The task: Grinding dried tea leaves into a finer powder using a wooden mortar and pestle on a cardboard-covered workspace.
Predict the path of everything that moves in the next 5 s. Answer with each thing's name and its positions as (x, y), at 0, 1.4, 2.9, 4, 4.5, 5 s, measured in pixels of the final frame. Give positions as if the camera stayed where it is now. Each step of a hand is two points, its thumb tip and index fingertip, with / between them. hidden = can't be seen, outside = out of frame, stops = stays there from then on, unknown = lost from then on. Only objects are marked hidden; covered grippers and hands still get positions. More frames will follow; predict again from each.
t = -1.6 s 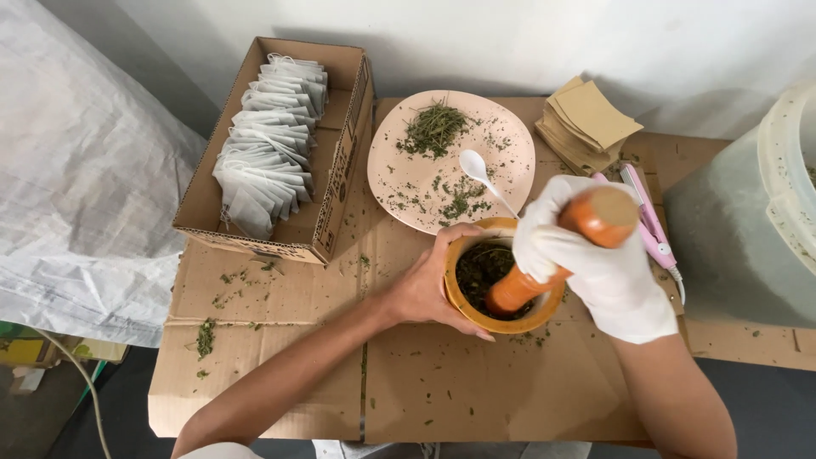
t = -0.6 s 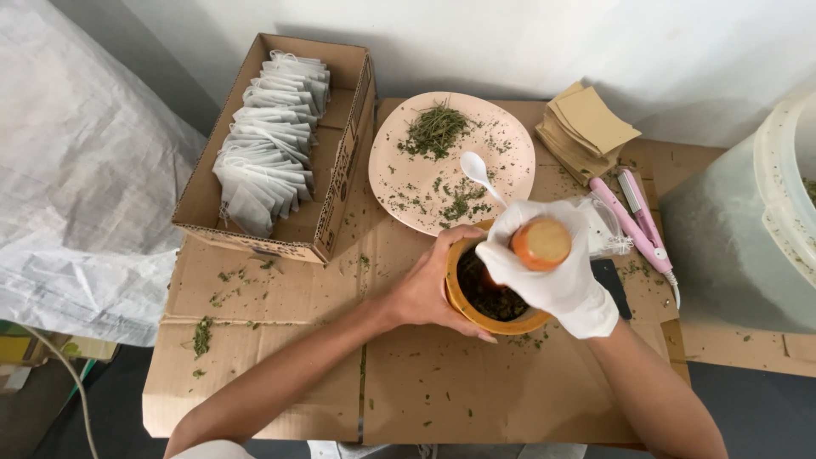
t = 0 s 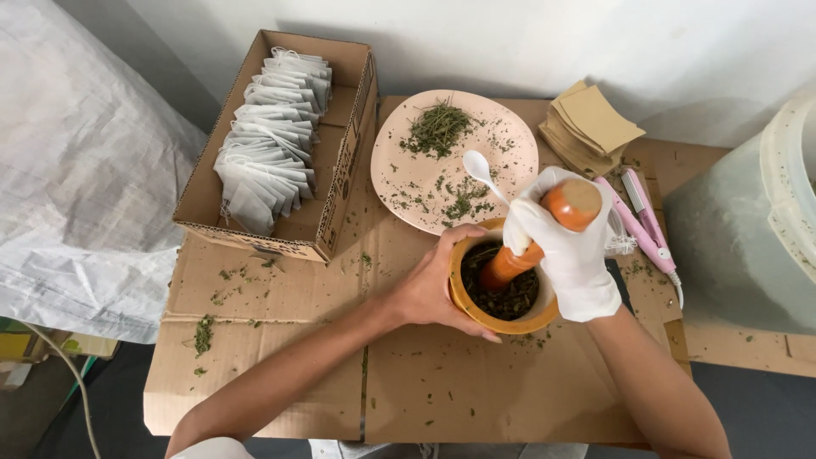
wooden pestle: (538, 238) (541, 243) (552, 248) (532, 250) (545, 245) (539, 265)
right hand: (502, 214)/(515, 226) (489, 218)/(514, 230) (512, 235)/(530, 247) (503, 243)/(518, 233) (535, 237)/(552, 234) (486, 279)/(506, 266)

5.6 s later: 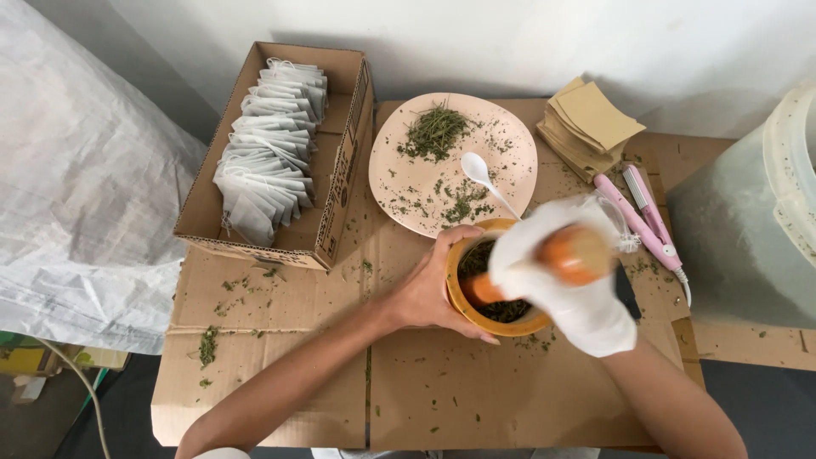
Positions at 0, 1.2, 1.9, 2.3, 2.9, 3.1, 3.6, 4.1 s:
wooden pestle: (535, 269) (574, 274) (556, 251) (535, 241) (541, 236) (531, 240) (540, 234) (547, 247)
right hand: (498, 262)/(518, 258) (531, 259)/(551, 276) (528, 226)/(541, 240) (480, 215)/(506, 233) (492, 222)/(512, 224) (482, 230)/(502, 229) (503, 205)/(519, 220) (612, 186)/(666, 229)

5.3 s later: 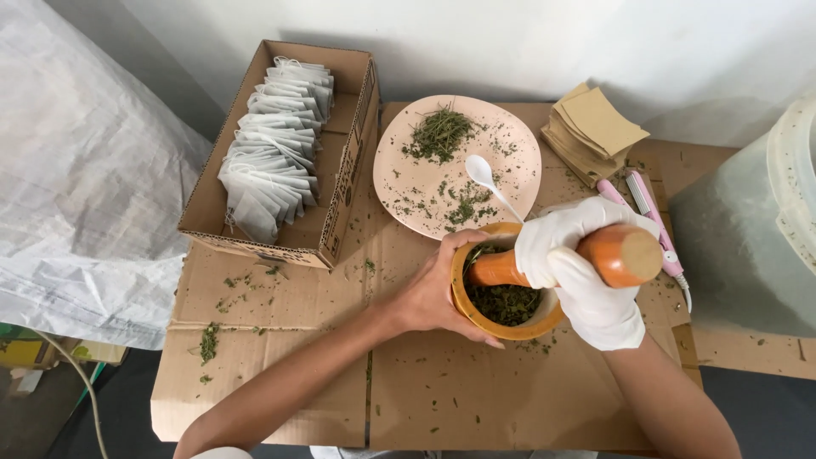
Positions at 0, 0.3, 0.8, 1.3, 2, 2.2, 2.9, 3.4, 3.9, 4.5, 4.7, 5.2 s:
wooden pestle: (566, 263) (536, 246) (547, 262) (585, 254) (559, 264) (538, 235) (531, 248) (547, 254) (576, 256) (578, 267) (535, 245) (531, 253)
right hand: (526, 249)/(537, 255) (492, 230)/(506, 233) (532, 229)/(542, 240) (531, 251)/(554, 241) (510, 265)/(530, 259) (487, 219)/(510, 224) (492, 252)/(503, 244) (507, 230)/(528, 239) (541, 245)/(550, 247) (508, 257)/(524, 257) (485, 229)/(505, 245) (495, 249)/(506, 256)

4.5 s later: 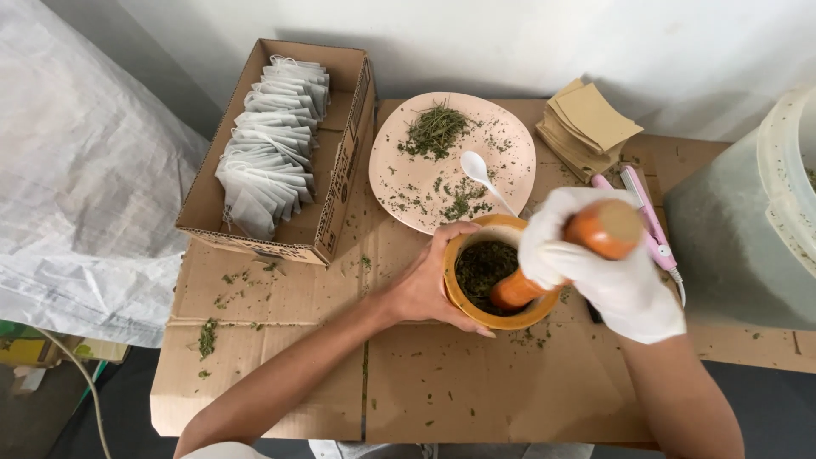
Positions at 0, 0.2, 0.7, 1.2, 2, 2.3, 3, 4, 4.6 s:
wooden pestle: (564, 258) (523, 238) (519, 245) (547, 246) (521, 265) (536, 248) (550, 252) (521, 245) (533, 257)
right hand: (495, 249)/(512, 249) (474, 222)/(494, 238) (484, 241)/(495, 249) (497, 253)/(519, 241) (471, 269)/(494, 267) (495, 242)/(519, 246) (495, 242)/(519, 248) (477, 243)/(494, 242) (486, 256)/(502, 256)

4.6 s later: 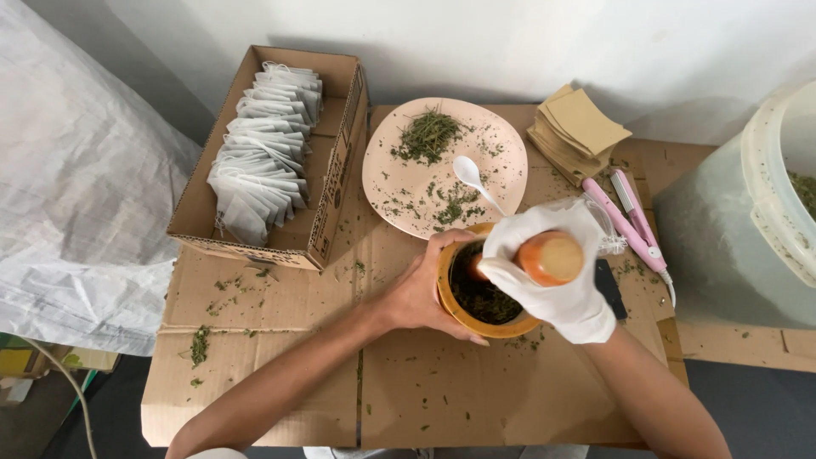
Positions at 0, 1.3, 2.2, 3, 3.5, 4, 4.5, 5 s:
wooden pestle: (525, 261) (597, 273) (525, 243) (538, 250) (541, 245) (508, 259) (541, 251) (514, 261)
wooden mortar: (496, 280) (495, 281) (494, 279) (495, 279) (487, 271) stops
left hand: (489, 342)/(479, 229) (477, 341)/(469, 237) (487, 341)/(473, 233) (488, 341)/(475, 233) (479, 332)/(461, 223) stops
right hand: (479, 261)/(495, 260) (551, 301)/(566, 286) (478, 238)/(496, 241) (497, 244)/(512, 246) (507, 253)/(522, 246) (477, 283)/(491, 262) (507, 297)/(520, 258) (484, 269)/(500, 264)

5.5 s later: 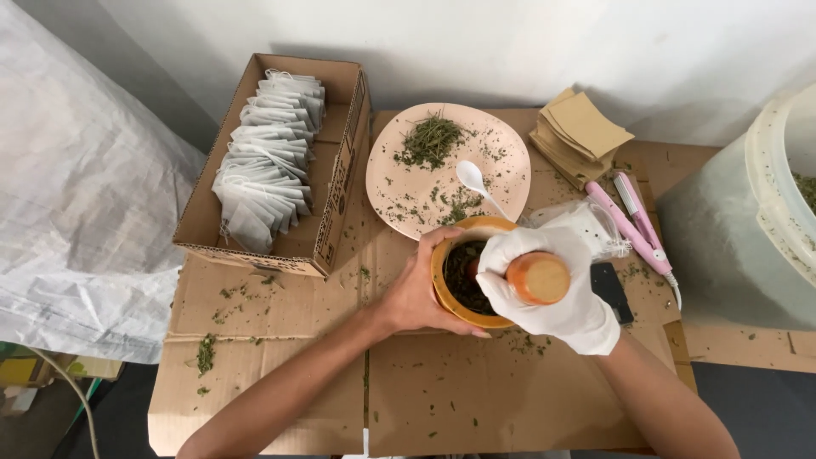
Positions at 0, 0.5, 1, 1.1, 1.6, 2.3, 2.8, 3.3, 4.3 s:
wooden pestle: (518, 274) (550, 252) (532, 251) (519, 243) (533, 234) (522, 246) (529, 236) (526, 239) (556, 254)
right hand: (489, 266)/(507, 261) (513, 253)/(534, 255) (513, 236)/(521, 241) (493, 233)/(502, 239) (501, 228)/(514, 237) (490, 253)/(499, 251) (504, 222)/(513, 235) (493, 237)/(503, 243) (484, 244)/(496, 254)

